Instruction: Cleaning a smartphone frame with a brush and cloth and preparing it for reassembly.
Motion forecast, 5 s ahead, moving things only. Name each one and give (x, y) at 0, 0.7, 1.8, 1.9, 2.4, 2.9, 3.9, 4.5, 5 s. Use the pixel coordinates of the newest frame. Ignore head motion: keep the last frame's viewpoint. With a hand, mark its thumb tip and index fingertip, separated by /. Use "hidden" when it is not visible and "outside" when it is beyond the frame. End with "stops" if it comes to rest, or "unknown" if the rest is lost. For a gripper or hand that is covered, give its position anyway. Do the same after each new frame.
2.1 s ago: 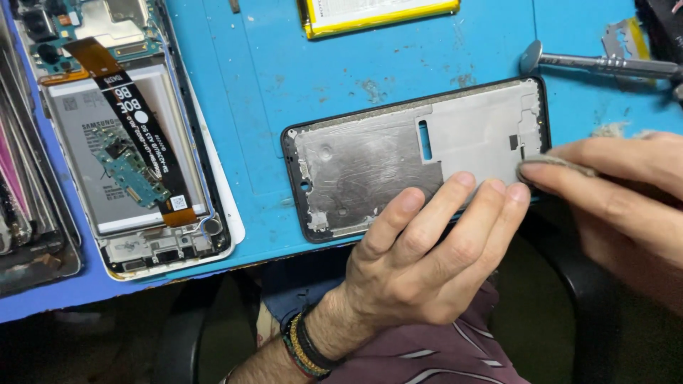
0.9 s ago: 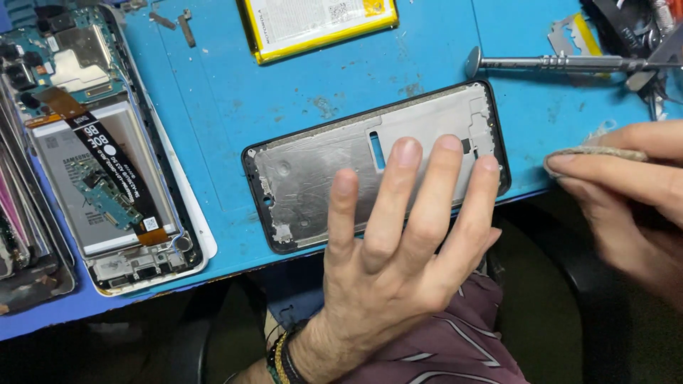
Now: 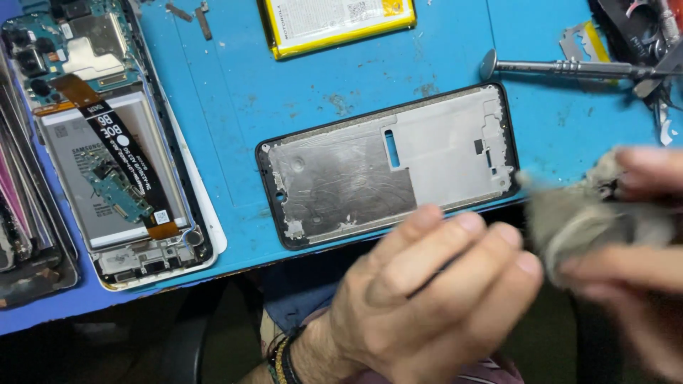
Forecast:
grey cleaning cloth: (585, 222) (506, 305) (507, 161) (518, 171) (515, 167) (515, 165) (498, 159) (491, 160) (486, 154)
left hand: (520, 265)/(541, 257) (501, 290)/(505, 284) (475, 186)/(477, 186) (475, 182)/(477, 188) (482, 188)/(483, 184) (478, 195)/(484, 187) (480, 198)/(488, 187) (476, 201)/(483, 186) (476, 204)/(477, 191)
right hand: (585, 267)/(588, 242) (547, 310)/(540, 293) (547, 198)/(511, 185) (556, 201)/(519, 187) (546, 191)/(508, 183) (549, 186)/(514, 178) (548, 182)/(498, 178) (528, 178)/(483, 174) (519, 191)/(486, 178)

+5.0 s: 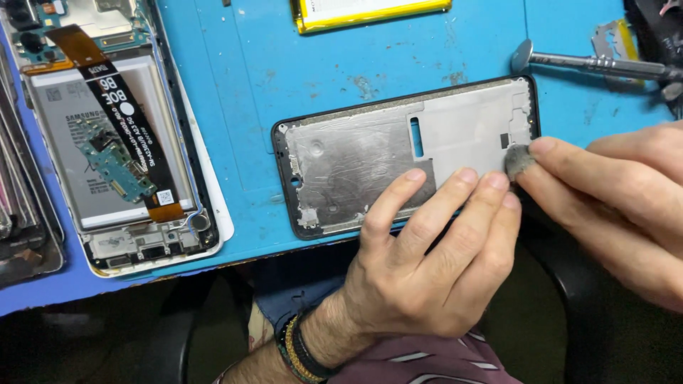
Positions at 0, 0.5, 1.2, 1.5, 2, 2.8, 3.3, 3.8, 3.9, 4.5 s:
grey cleaning cloth: (519, 161) (516, 163) (522, 164) (534, 175) (525, 168) (646, 183) (575, 123) (548, 83) (539, 108) (532, 167)
left hand: (510, 213)/(513, 200) (509, 216)/(515, 201) (508, 220)/(514, 201) (507, 225)/(516, 203) (505, 216)/(519, 203) (613, 325)/(609, 247) (516, 210)/(546, 190) (524, 217)/(528, 192) (523, 211)/(529, 190) (518, 204)/(522, 192)
right hand: (550, 202)/(518, 186) (553, 209)/(525, 184) (554, 209)/(531, 183) (561, 212)/(530, 187) (556, 214)/(529, 180) (653, 203)/(649, 185) (622, 202)/(606, 137) (581, 157)/(565, 98) (573, 169)/(546, 132) (548, 167)/(566, 168)

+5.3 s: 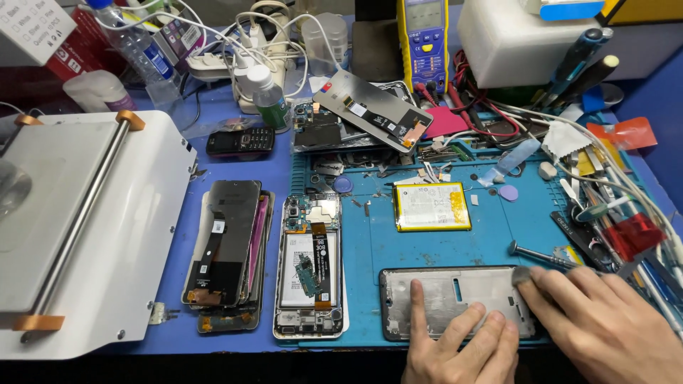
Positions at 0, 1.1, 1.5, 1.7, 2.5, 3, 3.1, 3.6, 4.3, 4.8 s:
grey cleaning cloth: (521, 275) (588, 301) (590, 304) (550, 320) (526, 363) outside outside outside outside (447, 361)
left hand: (514, 341)/(515, 328) (539, 364)/(534, 319) (477, 382)/outside (487, 358)/(484, 349) outside outside outside/(480, 377) outside (372, 376)/(375, 364) (382, 362)/(389, 350)
right hand: (552, 322)/(528, 285) (571, 305)/(582, 292) (580, 321)/(584, 298) (550, 337)/(551, 319) outside outside outside outside outside outside/(443, 378)

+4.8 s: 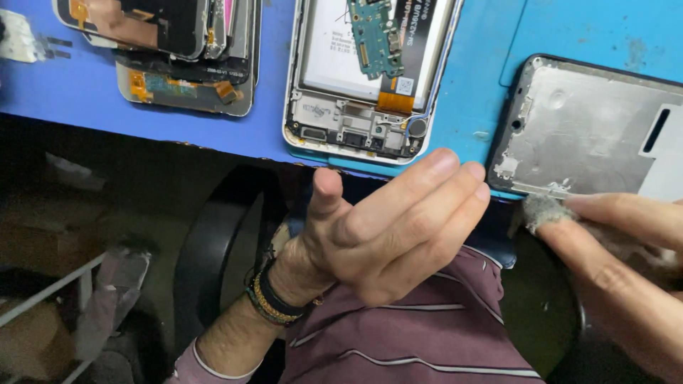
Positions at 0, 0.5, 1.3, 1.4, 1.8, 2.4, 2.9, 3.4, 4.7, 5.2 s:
grey cleaning cloth: (555, 215) (549, 216) (577, 235) (574, 237) (554, 209) (536, 196) (511, 188) (517, 197) (641, 201) (554, 206)
left hand: (476, 206)/(497, 190) (520, 192)/(508, 119) (504, 156)/(517, 127) (504, 158)/(520, 123) (517, 186)/(515, 120) (495, 152)/(513, 127) (496, 149)/(512, 124) (503, 160)/(512, 133) (499, 155)/(510, 142) (498, 162)/(510, 147)
right hand: (546, 266)/(540, 238) (539, 261)/(521, 221) (567, 257)/(594, 230) (549, 241)/(588, 222) (522, 204)/(549, 191) (508, 201)/(521, 177) (526, 189)/(518, 179) (518, 210)/(518, 181) (624, 241)/(630, 202) (576, 246)/(555, 210)

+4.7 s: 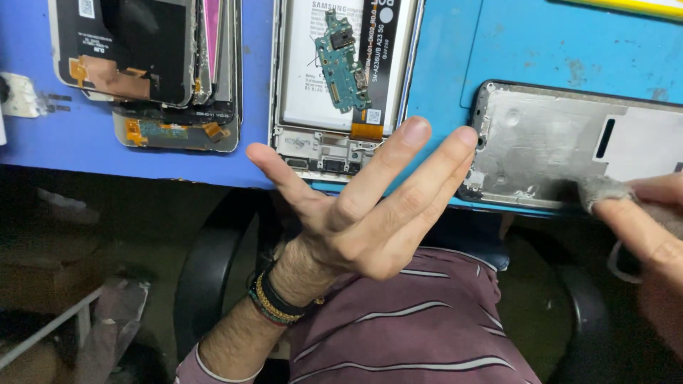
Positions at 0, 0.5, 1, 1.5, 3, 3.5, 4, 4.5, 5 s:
grey cleaning cloth: (608, 194) (531, 205) (680, 173) (610, 165) hidden outside hidden outside hidden
left hand: (471, 161)/(479, 148) (470, 167)/(480, 152) (465, 162)/(474, 159) (464, 168)/(473, 164) (455, 175)/(471, 172) (494, 250)/(473, 190) (559, 190)/(576, 100) outside/(681, 122) (640, 192)/outside
right hand: (596, 233)/(599, 195) (550, 241)/(528, 208) (516, 229)/(478, 187) (583, 205)/(582, 162) (612, 188)/(601, 113) outside outside outside outside

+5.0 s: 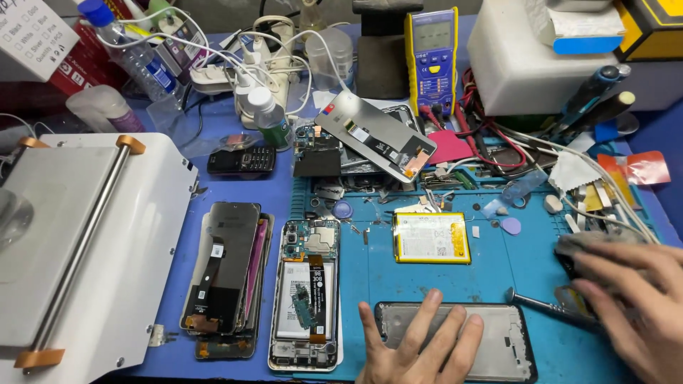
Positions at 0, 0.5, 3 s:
grey cleaning cloth: (582, 251) (606, 249) (606, 249)
silver precision screwdriver: (550, 307) (601, 275) (651, 270)
left hand: (480, 347)/(477, 320) (474, 334)/(478, 321) outside
right hand: (592, 294)/(582, 263) (599, 293)/(610, 270) (619, 338)/(599, 342)

